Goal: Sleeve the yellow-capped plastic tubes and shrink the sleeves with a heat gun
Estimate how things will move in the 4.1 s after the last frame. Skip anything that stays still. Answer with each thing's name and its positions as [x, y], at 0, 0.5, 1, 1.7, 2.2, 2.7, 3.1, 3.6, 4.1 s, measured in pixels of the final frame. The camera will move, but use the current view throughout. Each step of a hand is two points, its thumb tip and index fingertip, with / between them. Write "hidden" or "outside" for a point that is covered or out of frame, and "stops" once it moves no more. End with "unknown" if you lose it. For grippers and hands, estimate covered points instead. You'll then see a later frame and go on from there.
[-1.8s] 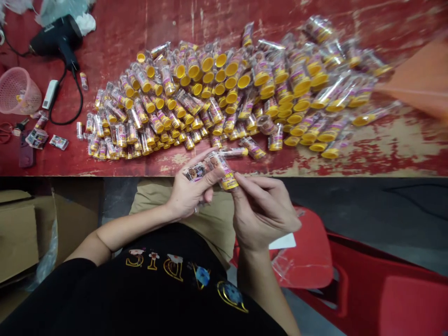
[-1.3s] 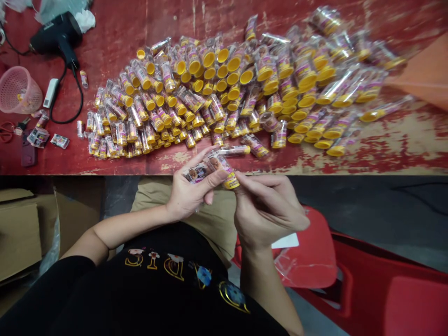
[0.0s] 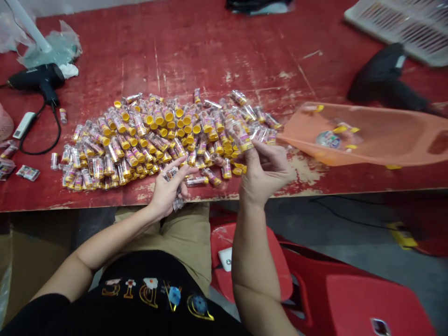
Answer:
bunch of printed shrink sleeves: [172, 175] [187, 166] [184, 170] [181, 188] [178, 186] [171, 183] [157, 199] [159, 209] [160, 210]
yellow-capped plastic tube: [242, 137] [221, 164] [216, 165] [265, 135] hidden hidden hidden hidden hidden
yellow-capped plastic tube: [342, 128] [342, 128] [342, 128] [342, 128] [288, 149] [219, 176] [182, 199] [179, 215] [182, 225]
left hand: [193, 159]/[189, 151] [221, 156]/[215, 142] [217, 158]/[211, 144] [191, 164]/[187, 162] [195, 167]/[185, 172] [188, 166]/[185, 169] [164, 183]/[162, 188] [166, 182]/[165, 189] [167, 185]/[165, 192]
right hand: [249, 147]/[251, 142] [229, 172]/[232, 165] [228, 174]/[229, 167] [268, 137]/[279, 124] unknown

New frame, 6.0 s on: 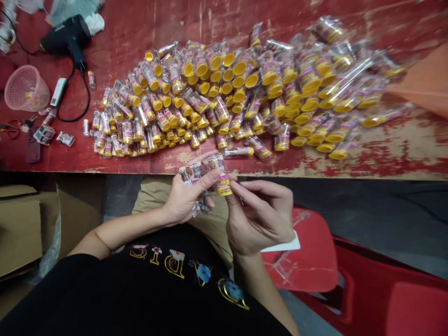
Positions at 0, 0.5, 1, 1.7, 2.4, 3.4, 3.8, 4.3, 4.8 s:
bunch of printed shrink sleeves: [193, 175] [196, 176] [195, 170] [207, 152] [216, 148] [193, 166] [201, 167] [206, 172] [211, 167]
yellow-capped plastic tube: [219, 175] [222, 175] [263, 128] hidden hidden hidden hidden hidden hidden
yellow-capped plastic tube: hidden hidden outside [386, 111] [281, 147] [232, 182] [233, 175] [240, 178] [246, 167]
left hand: [228, 171]/[219, 154] [234, 173]/[222, 172] [206, 138]/[205, 136] [226, 131]/[208, 141] [248, 126]/[226, 140] [223, 155]/[210, 154] [234, 173]/[222, 157] [250, 193]/[235, 142] [247, 174]/[233, 138]
right hand: [225, 188]/[232, 181] [227, 186]/[236, 182] [283, 137]/[285, 128] unknown

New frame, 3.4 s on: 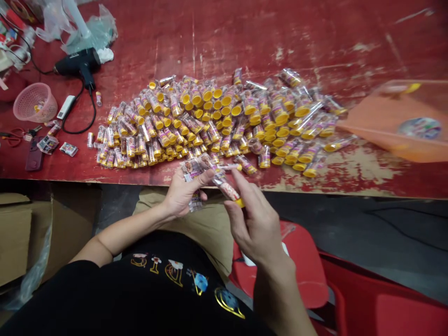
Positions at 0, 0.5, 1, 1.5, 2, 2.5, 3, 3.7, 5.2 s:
bunch of printed shrink sleeves: [195, 177] [201, 179] [206, 183] [210, 179] [198, 180] [229, 163] [222, 168] [199, 185] [201, 206]
yellow-capped plastic tube: [229, 190] [230, 185] [235, 188] [240, 179] hidden hidden hidden hidden hidden
yellow-capped plastic tube: outside outside outside outside outside outside outside [253, 181] [224, 190]
left hand: [221, 169]/[208, 168] [230, 184]/[218, 171] [244, 201]/[229, 159] [241, 185]/[227, 155] [211, 148]/[208, 156] [254, 137]/[232, 148] [248, 144]/[231, 152] [210, 156]/[204, 164] [235, 192]/[218, 185]
right hand: [225, 202]/[235, 170] [233, 200]/[239, 183] [238, 200]/[254, 189] [244, 193]/[250, 184] [383, 87]/[376, 85] unknown

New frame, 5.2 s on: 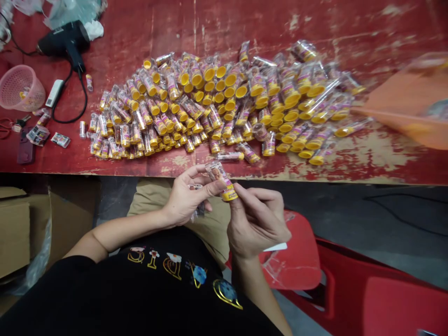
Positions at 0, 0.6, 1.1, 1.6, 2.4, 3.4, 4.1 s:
bunch of printed shrink sleeves: [197, 198] [202, 194] [184, 182] [231, 157] [197, 176] [195, 186] [202, 183]
yellow-capped plastic tube: [222, 181] [272, 125] hidden hidden hidden hidden hidden
yellow-capped plastic tube: hidden hidden hidden [241, 150] [226, 179] [226, 178] [233, 179]
left hand: [233, 184]/[216, 175] [218, 162]/[218, 159] [197, 158]/[196, 153] [245, 122]/[235, 133] [205, 148]/[197, 162] [227, 173]/[218, 152] [239, 187]/[238, 151]
right hand: [228, 193]/[240, 183] [283, 136]/[287, 123] unknown

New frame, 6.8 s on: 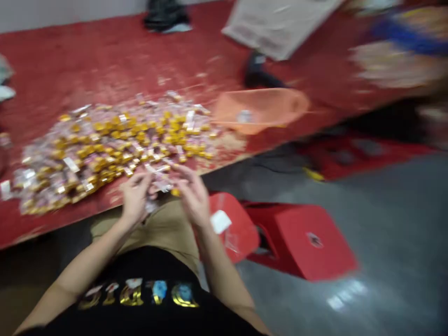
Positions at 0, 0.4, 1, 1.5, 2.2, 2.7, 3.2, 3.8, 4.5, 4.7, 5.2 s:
bunch of printed shrink sleeves: [150, 203] [141, 204] [147, 208] [143, 205] [139, 200] [131, 201] [129, 188] [151, 178] [141, 190] [134, 202] [132, 211]
yellow-capped plastic tube: [168, 187] [163, 195] [144, 192] [140, 192] [132, 181] [165, 115] hidden hidden hidden hidden hidden
yellow-capped plastic tube: hidden hidden hidden hidden hidden hidden hidden [240, 108] [176, 179] [166, 189] [156, 204]
left hand: [155, 173]/[150, 180] [145, 173]/[146, 182] [162, 187]/[158, 171] [164, 196]/[155, 168] [155, 186]/[150, 165] [126, 176]/[121, 173] [133, 169]/[131, 183] [153, 163]/[149, 174] [147, 162]/[144, 176] [136, 172]/[136, 186] [143, 189]/[144, 187]
right hand: [170, 181]/[170, 171] [174, 199]/[174, 188] [176, 205]/[171, 189] [172, 198]/[171, 193] [166, 191]/[162, 186] [176, 116]/[171, 111] unknown

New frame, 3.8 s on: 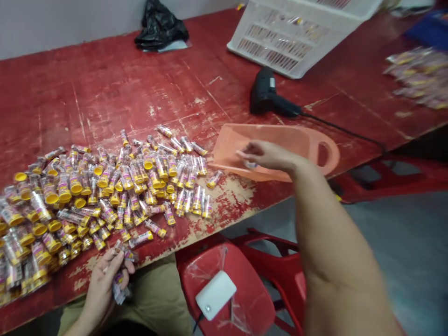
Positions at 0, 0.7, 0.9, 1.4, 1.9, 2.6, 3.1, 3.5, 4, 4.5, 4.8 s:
bunch of printed shrink sleeves: [122, 276] [99, 323] outside outside outside outside outside [92, 321] [79, 335] outside outside
yellow-capped plastic tube: [246, 156] [156, 289] [132, 332] outside outside outside [117, 320] [119, 186] hidden hidden hidden
left hand: [125, 253]/[125, 257] [104, 288]/[109, 283] [81, 316]/[94, 309] outside/[104, 313] outside/[113, 325] outside/[113, 295] outside/[113, 275] [80, 301]/[81, 265] [80, 320]/[81, 267] outside/[73, 291] outside/[66, 324]
right hand: [227, 151]/[237, 153] [156, 306]/[161, 285] outside outside outside outside [128, 327]/[133, 323] [127, 190]/[132, 188] outside/[91, 301] outside/[94, 326] outside/[90, 317]

